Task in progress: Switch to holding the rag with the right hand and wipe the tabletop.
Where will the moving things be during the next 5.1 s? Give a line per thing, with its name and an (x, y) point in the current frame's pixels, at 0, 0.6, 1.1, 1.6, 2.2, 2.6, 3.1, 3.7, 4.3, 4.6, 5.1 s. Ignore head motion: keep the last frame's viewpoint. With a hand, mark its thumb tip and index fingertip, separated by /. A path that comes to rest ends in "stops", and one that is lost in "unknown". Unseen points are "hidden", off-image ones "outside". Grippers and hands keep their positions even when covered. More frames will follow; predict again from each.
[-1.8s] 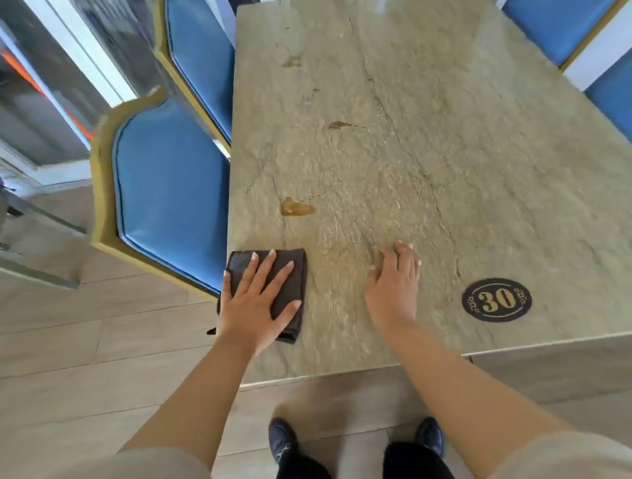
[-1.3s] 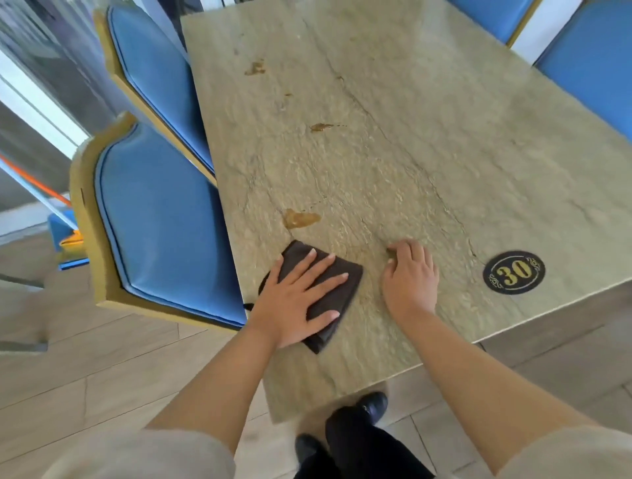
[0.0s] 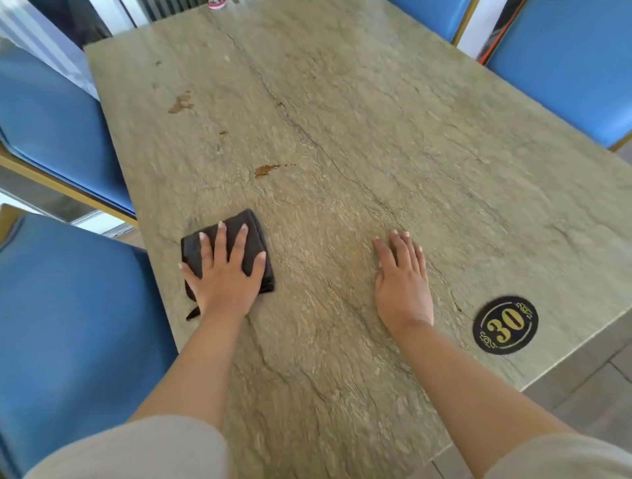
dark brown rag: (227, 256) (230, 256) (286, 369) (298, 325) (283, 431) outside (224, 404) (210, 252) (265, 203) (278, 250) (275, 206)
left hand: (260, 254)/(241, 227) (259, 260)/(253, 228) (304, 412)/(332, 370) (328, 360)/(341, 315) (274, 372)/(279, 326) (270, 369)/(280, 328) (262, 333)/(279, 315) (231, 178)/(240, 150) (226, 177)/(238, 151) (221, 175)/(237, 152) (275, 138)/(293, 128)
right hand: (386, 264)/(384, 231) (387, 273)/(391, 244) (383, 391)/(403, 357) (362, 465)/(387, 417) (260, 404)/(294, 373) (271, 474)/(308, 432) (194, 404)/(211, 357) (189, 252)/(208, 222) (256, 201)/(268, 174) (279, 225)/(311, 231) (278, 185)/(306, 187)

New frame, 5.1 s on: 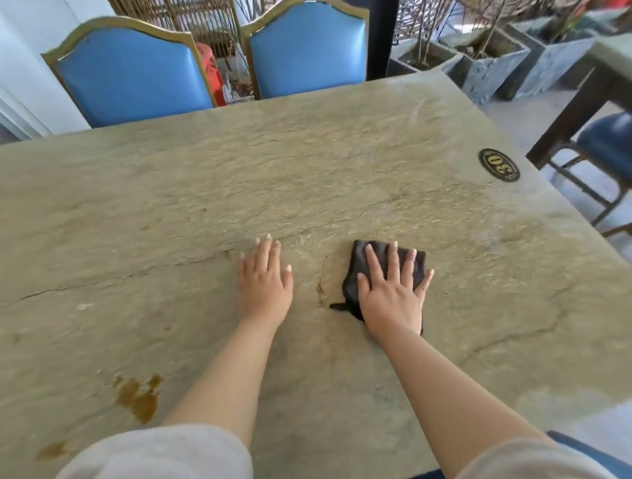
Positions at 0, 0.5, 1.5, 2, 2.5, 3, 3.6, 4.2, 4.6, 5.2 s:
dark brown rag: (384, 282) (303, 211) (239, 199) (257, 233) (253, 276) (203, 253) (175, 239) (148, 283) (116, 255) (5, 292)
left hand: (286, 266)/(274, 246) (275, 257)/(264, 232) (177, 278)/(163, 254) (166, 276)/(166, 254) (117, 299)/(136, 288) (106, 302)/(101, 275) (106, 304)/(87, 279) (93, 285)/(89, 271) (137, 253)/(126, 226) (33, 287)/(25, 264)
right hand: (363, 272)/(373, 246) (284, 211)/(282, 186) (216, 198)/(223, 176) (238, 232)/(239, 208) (237, 272)/(234, 245) (175, 249)/(186, 221) (156, 246)/(148, 224) (182, 252)/(192, 234) (187, 253)/(191, 237) (105, 287)/(123, 260)

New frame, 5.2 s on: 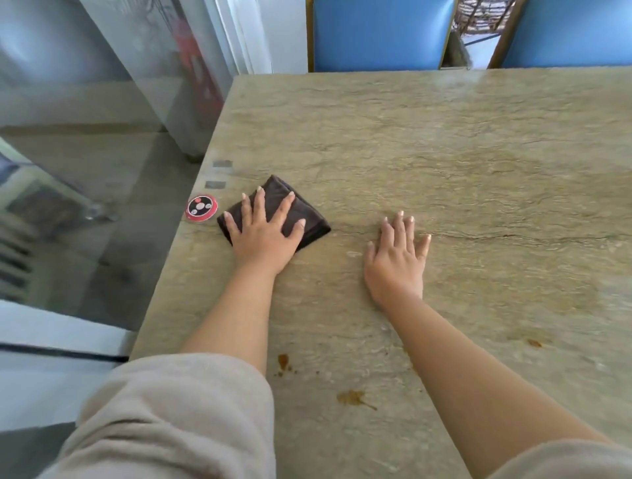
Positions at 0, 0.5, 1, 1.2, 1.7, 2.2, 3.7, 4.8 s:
dark brown rag: (274, 218) (233, 276) (202, 312) (196, 317) (178, 384) (240, 439) (463, 396) (542, 464)
left hand: (301, 220)/(289, 196) (259, 276)/(245, 245) (229, 313)/(214, 278) (222, 317)/(204, 285) (209, 373)/(185, 338) (187, 414)/(184, 369) (387, 380)/(353, 332) (436, 371)/(404, 322)
right hand: (377, 240)/(389, 216) (340, 268)/(360, 233) (322, 285)/(329, 250) (321, 286)/(328, 251) (313, 345)/(293, 309) (232, 452)/(220, 396) (434, 427)/(417, 369) outside/(496, 438)

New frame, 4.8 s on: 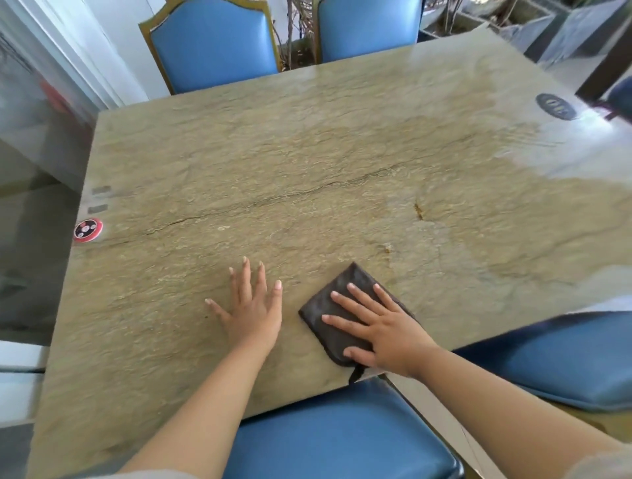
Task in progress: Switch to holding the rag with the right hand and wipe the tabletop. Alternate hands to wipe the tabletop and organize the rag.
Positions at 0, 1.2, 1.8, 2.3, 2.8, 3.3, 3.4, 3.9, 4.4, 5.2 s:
dark brown rag: (355, 314) (327, 258) (343, 234) (392, 234) (416, 233) (440, 220) (448, 241) (472, 242) (473, 271) (440, 261)
left hand: (277, 281)/(260, 261) (294, 272)/(284, 239) (374, 232)/(342, 204) (398, 241)/(423, 225) (428, 237)/(447, 219) (458, 220)/(469, 195) (470, 248)/(483, 220) (423, 213)/(424, 199) (436, 229)/(441, 217) (348, 266)/(337, 244)
right hand: (345, 346)/(329, 310) (341, 266)/(330, 243) (468, 227)/(481, 211) (466, 226)/(481, 210) (482, 231)/(481, 210) (509, 234)/(493, 212) (512, 231)/(495, 209) (447, 235)/(456, 209) (451, 258)/(462, 236) (424, 254)/(423, 226)

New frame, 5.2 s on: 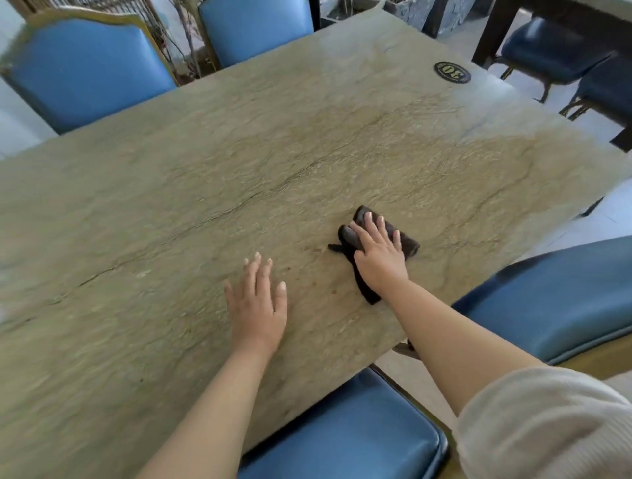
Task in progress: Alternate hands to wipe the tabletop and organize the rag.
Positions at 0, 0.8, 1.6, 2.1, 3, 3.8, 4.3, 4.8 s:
dark brown rag: (375, 251) (297, 268) (422, 279) (405, 317) (261, 292) (307, 347) (352, 329) (417, 262)
left hand: (281, 282)/(268, 261) (262, 299)/(243, 271) (321, 311)/(313, 277) (323, 312)/(313, 275) (203, 340)/(184, 307) (213, 328)/(204, 310) (305, 291)/(303, 267) (314, 294)/(302, 261)
right hand: (359, 248)/(352, 219) (302, 270)/(271, 286) (421, 267)/(393, 249) (412, 318)/(383, 316) (242, 307)/(222, 274) (301, 384)/(274, 341) (341, 372)/(316, 329) (373, 264)/(397, 228)

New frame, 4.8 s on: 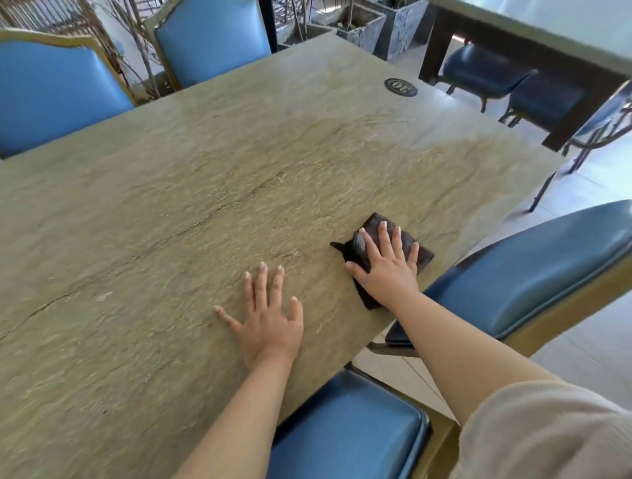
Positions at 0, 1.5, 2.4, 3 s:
dark brown rag: (385, 257) (619, 203) (540, 137) (509, 149)
left hand: (289, 297)/(275, 266) (588, 200)/(568, 197) (521, 135)/(501, 128) (496, 162)/(483, 147)
right hand: (344, 263)/(363, 227) outside/(611, 182) (560, 117)/(545, 114) (531, 132)/(508, 126)

